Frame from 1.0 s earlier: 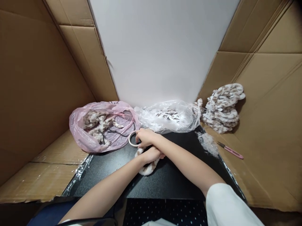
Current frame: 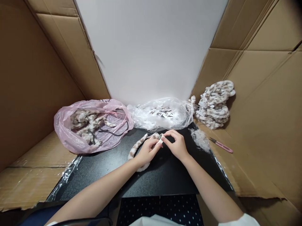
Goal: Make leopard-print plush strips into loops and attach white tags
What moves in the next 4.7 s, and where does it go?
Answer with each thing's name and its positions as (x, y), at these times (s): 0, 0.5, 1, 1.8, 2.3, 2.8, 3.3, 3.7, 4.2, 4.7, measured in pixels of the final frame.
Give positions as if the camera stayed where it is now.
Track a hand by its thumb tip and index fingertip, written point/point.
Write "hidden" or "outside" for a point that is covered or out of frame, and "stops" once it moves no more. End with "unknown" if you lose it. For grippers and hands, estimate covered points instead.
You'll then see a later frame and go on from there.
left hand: (162, 142)/(160, 150) (162, 143)/(160, 150) (164, 146)/(160, 154) (165, 149)/(162, 156) (164, 148)/(161, 155) (164, 149)/(161, 156) (165, 149)/(162, 156) (165, 148)/(161, 155) (164, 149)/(161, 155) (160, 147)/(154, 155)
right hand: (162, 137)/(163, 137) (162, 140)/(163, 141) (163, 143)/(165, 142) (164, 144)/(166, 143) (166, 142)/(166, 141) (166, 144)/(167, 142) (168, 142)/(171, 140) (168, 143)/(171, 140) (169, 140)/(169, 142) (176, 138)/(178, 141)

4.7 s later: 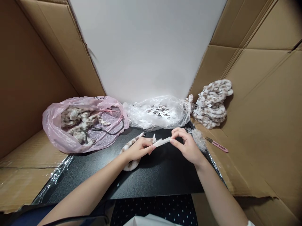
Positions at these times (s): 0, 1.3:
white tape roll: (158, 143) (166, 160)
right hand: (171, 138)/(173, 141) (161, 148)/(163, 152)

